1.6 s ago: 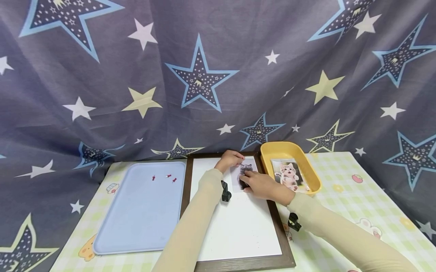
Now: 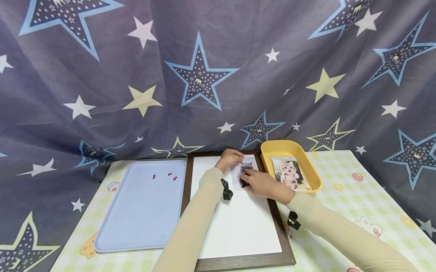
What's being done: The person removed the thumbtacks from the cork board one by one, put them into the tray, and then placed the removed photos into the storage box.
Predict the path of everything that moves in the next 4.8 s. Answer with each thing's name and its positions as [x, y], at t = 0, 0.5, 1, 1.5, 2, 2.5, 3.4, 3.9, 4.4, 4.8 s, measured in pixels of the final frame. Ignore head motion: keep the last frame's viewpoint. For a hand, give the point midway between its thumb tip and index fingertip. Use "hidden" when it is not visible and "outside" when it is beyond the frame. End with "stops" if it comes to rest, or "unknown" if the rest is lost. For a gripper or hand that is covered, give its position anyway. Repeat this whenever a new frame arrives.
red thumbtack: [243, 158] [243, 157] [242, 156] [239, 152] [230, 146] [222, 144] [196, 146] [185, 148] [176, 150] [171, 152]
left hand: [238, 157] [238, 156] [236, 155] [234, 151] [225, 146] [216, 144] [191, 146] [180, 148] [171, 150] [165, 153]

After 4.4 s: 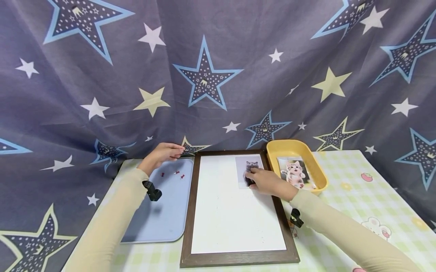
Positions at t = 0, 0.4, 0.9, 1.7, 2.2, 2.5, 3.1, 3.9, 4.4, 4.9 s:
red thumbtack: [183, 150] [178, 152] [175, 157] [172, 164] [171, 168] stops
left hand: [179, 149] [173, 152] [171, 157] [167, 164] [167, 169] stops

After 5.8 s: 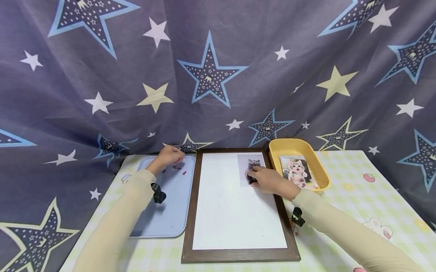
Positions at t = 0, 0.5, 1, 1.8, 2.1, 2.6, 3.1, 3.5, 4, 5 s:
left hand: [180, 157] [198, 160] [212, 160] [227, 159] [230, 159] [230, 160] [230, 161] [233, 160] stops

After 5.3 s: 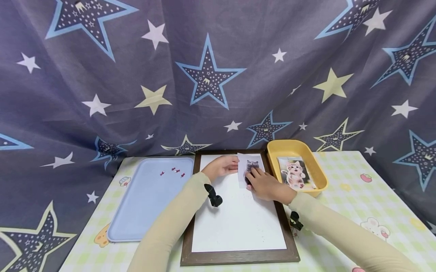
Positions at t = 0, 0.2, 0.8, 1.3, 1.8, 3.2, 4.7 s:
right hand: [240, 179] [241, 178] [241, 178] [241, 178] [245, 169] [311, 153] [310, 161]

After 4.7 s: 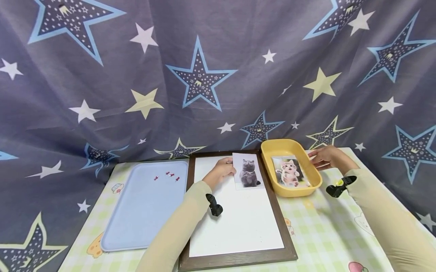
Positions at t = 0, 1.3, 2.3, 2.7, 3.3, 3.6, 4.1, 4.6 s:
gray cat photo: [248, 171] [246, 172] [251, 159] [257, 153] [267, 152] [269, 153] [272, 157] [275, 161]
left hand: [229, 165] [226, 164] [232, 152] [239, 146] [246, 144] [250, 146] [254, 150] [258, 153]

